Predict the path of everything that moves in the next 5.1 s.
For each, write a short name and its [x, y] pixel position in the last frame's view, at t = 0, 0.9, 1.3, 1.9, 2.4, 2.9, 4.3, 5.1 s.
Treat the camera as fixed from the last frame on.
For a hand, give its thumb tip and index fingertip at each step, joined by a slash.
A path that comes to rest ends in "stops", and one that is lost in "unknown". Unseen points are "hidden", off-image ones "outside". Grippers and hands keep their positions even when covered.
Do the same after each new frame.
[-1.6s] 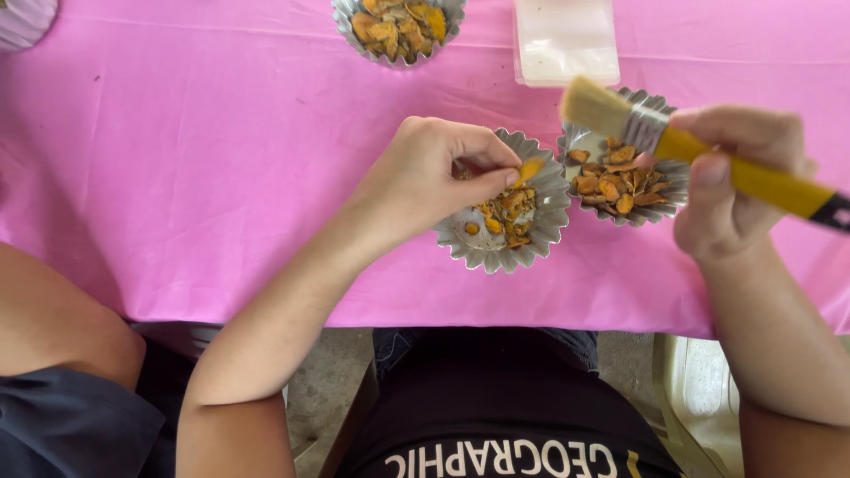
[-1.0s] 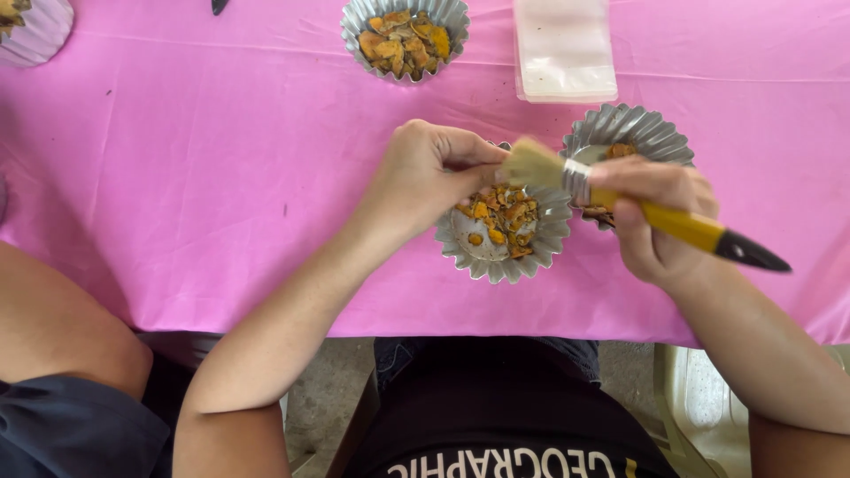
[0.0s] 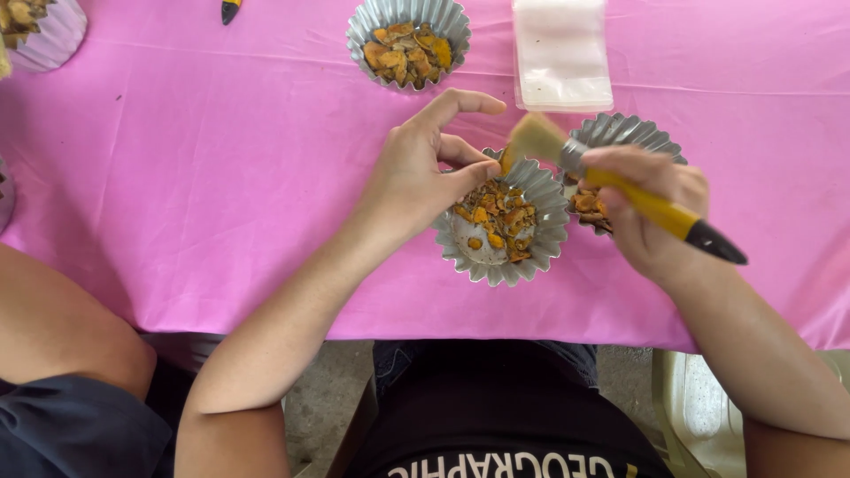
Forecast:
yellow-handled paintbrush: [624, 187] [623, 211] [629, 199] [622, 234] [644, 214] [651, 162] [636, 240] [614, 232]
long dried turmeric slice: [507, 161] [511, 178] [510, 171] [525, 149] [522, 167] [528, 151] [507, 144] [512, 149]
left hand: [501, 172]/[503, 115] [514, 187]/[514, 104] [506, 179]/[511, 100] [509, 179]/[519, 118] [510, 186]/[519, 121] [514, 168]/[534, 132] [494, 134]/[494, 135] [505, 144]/[509, 145]
right hand: [610, 183]/[597, 162] [597, 210]/[585, 185] [610, 195]/[598, 170] [601, 233]/[585, 208] [631, 217]/[616, 180] [631, 192]/[617, 163] [627, 235]/[582, 220] [612, 223]/[571, 218]

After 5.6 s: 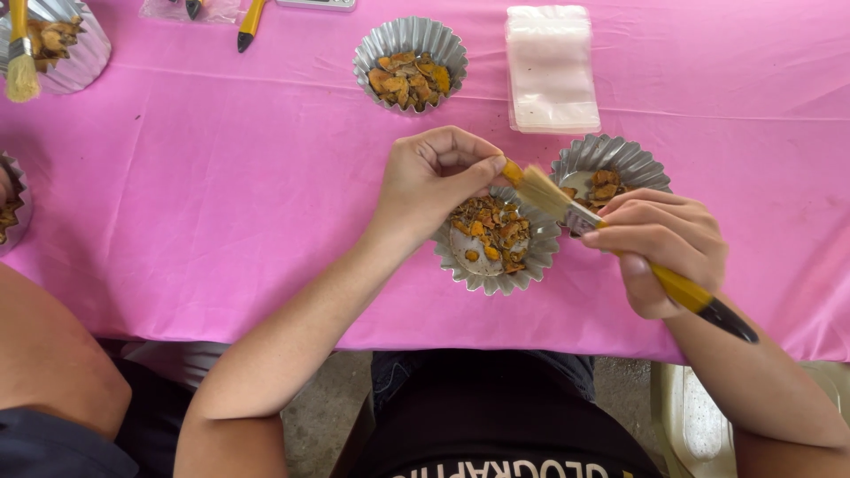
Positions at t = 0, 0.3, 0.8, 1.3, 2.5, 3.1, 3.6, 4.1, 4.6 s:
yellow-handled paintbrush: [634, 254] [637, 254] [614, 245] [642, 258] [801, 180] [686, 170] [650, 192] [660, 177] [648, 203]
left hand: [502, 164]/[501, 163] [506, 168]/[506, 167] [511, 171]/[509, 169] [509, 174]/[508, 171] [463, 199]/[455, 225] [496, 229]/[494, 218] [479, 214]/[457, 205] [477, 217]/[470, 211] [497, 225]/[486, 230]
right hand: [630, 249]/[596, 239] [631, 237]/[599, 243] [605, 235]/[577, 235] [642, 265]/[611, 252] [804, 173]/[802, 118] [689, 149]/[660, 141] [647, 181]/[622, 167] [666, 195]/[674, 159] [678, 223]/[651, 184]

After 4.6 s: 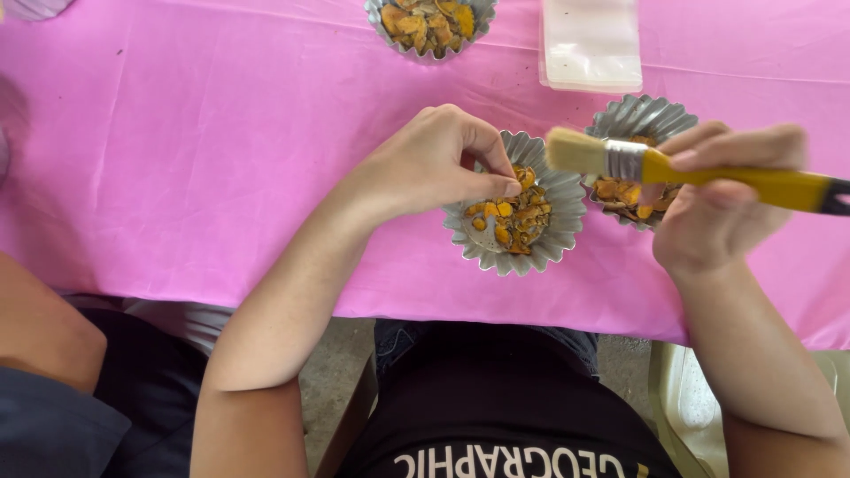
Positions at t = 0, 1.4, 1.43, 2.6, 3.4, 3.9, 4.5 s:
yellow-handled paintbrush: [704, 174] [660, 191] [677, 188] [662, 127] [645, 196] [681, 208] [707, 208]
small dried turmeric slice: [523, 178] [535, 188] [535, 188] [565, 167] hidden hidden [530, 150]
left hand: [520, 192]/[507, 197] [519, 188]/[521, 191] [522, 192]/[523, 194] [534, 156]/[545, 167] [511, 144]/[524, 131] [524, 157]/[532, 150] [529, 151]/[535, 142]
right hand: [743, 200]/[707, 153] [661, 215]/[633, 176] [678, 216]/[650, 177] [676, 153]/[641, 112] [651, 226]/[603, 182] [691, 232]/[635, 182] [724, 238]/[688, 189]

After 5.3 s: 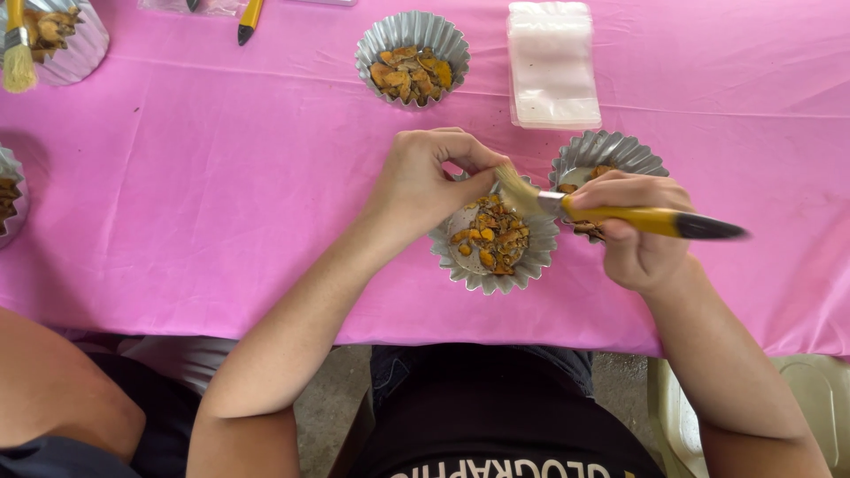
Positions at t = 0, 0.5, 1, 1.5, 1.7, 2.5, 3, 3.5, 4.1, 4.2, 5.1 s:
yellow-handled paintbrush: [614, 214] [647, 223] [612, 215] [745, 164] outside [787, 134] [724, 150] [692, 159] [694, 161] [679, 168] [645, 204]
small dried turmeric slice: [506, 178] [509, 177] [512, 175] [515, 172] [567, 189] hidden hidden hidden hidden hidden hidden
left hand: [493, 175]/[509, 168] [507, 177]/[511, 169] [503, 175]/[510, 169] [511, 170]/[517, 162] [568, 183]/[561, 191] [441, 212]/[458, 226] [468, 194]/[476, 196] [485, 199]/[493, 211] [497, 210]/[523, 190] [504, 204]/[510, 190] [498, 184]/[507, 131]
right hand: [619, 224]/[580, 202] [652, 238]/[602, 208] [611, 221]/[576, 205] [825, 198]/[766, 157] outside/[815, 140] [828, 197]/[821, 131] [767, 197]/[737, 162] [736, 195]/[708, 142] [733, 197]/[713, 141] [718, 199]/[699, 149] [660, 223]/[614, 185]

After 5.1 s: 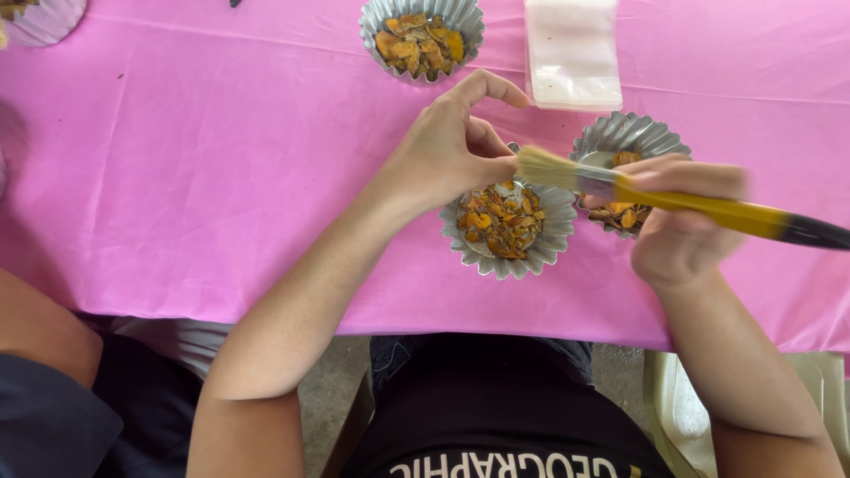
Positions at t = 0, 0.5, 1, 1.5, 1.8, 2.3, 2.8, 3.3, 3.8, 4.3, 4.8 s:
yellow-handled paintbrush: [677, 199] [669, 154] [590, 155] [615, 147] [631, 144] [713, 175] [680, 153] [711, 196] outside [794, 130] [771, 138]
small dried turmeric slice: hidden [526, 156] [548, 175] [558, 166] [566, 165] [535, 124] [547, 143] hidden hidden hidden hidden
left hand: [514, 171]/[526, 113] [517, 162]/[522, 114] [538, 183]/[547, 166] [556, 169]/[562, 159] [549, 168]/[555, 165] [523, 123]/[518, 128] [538, 149]/[529, 151] [540, 163]/[538, 161] [631, 159]/[656, 145] [460, 226]/[458, 228] [459, 208]/[468, 226]
right hand: [695, 221]/[642, 177] [664, 160]/[644, 132] [561, 177]/[569, 179] [565, 170]/[600, 146] [598, 160]/[615, 138] [753, 202]/[704, 153] [694, 165]/[660, 129] [748, 217]/[693, 170] outside outside/[792, 108] [829, 165]/[764, 117]

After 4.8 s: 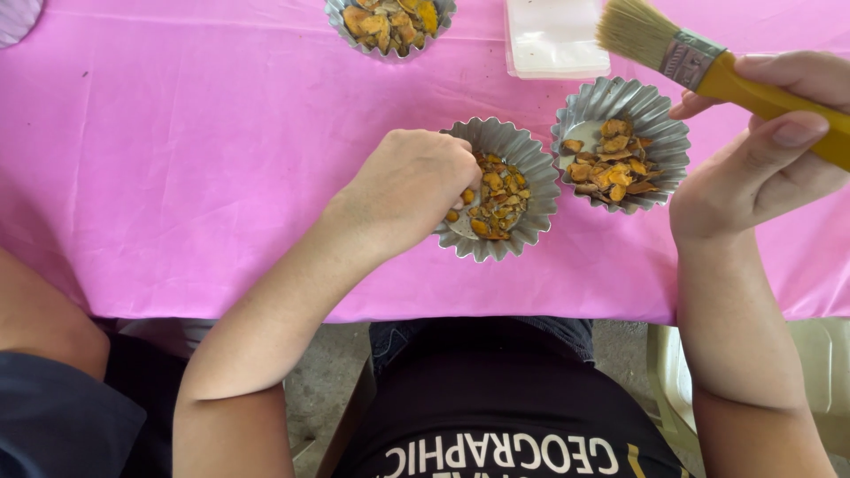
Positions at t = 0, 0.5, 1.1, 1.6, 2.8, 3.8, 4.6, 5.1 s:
yellow-handled paintbrush: [754, 93] [709, 134] [618, 153] [635, 192] [624, 125] [627, 159] [641, 162] [633, 176]
small dried turmeric slice: hidden [475, 171] [482, 139] [484, 137] [500, 113] hidden [496, 118] [496, 105]
left hand: [440, 189]/[448, 207] [477, 166]/[478, 172] [482, 126]/[479, 135] [483, 124]/[479, 132] [492, 115]/[492, 115] [477, 96]/[477, 93] [493, 110]/[492, 109] [485, 105]/[485, 107]
right hand: [814, 119]/[748, 70] [757, 176]/[721, 110] [627, 161]/[599, 132] [657, 238]/[631, 171] [639, 168]/[611, 115] [638, 178]/[610, 134] [653, 172]/[618, 137] [636, 176]/[602, 150]

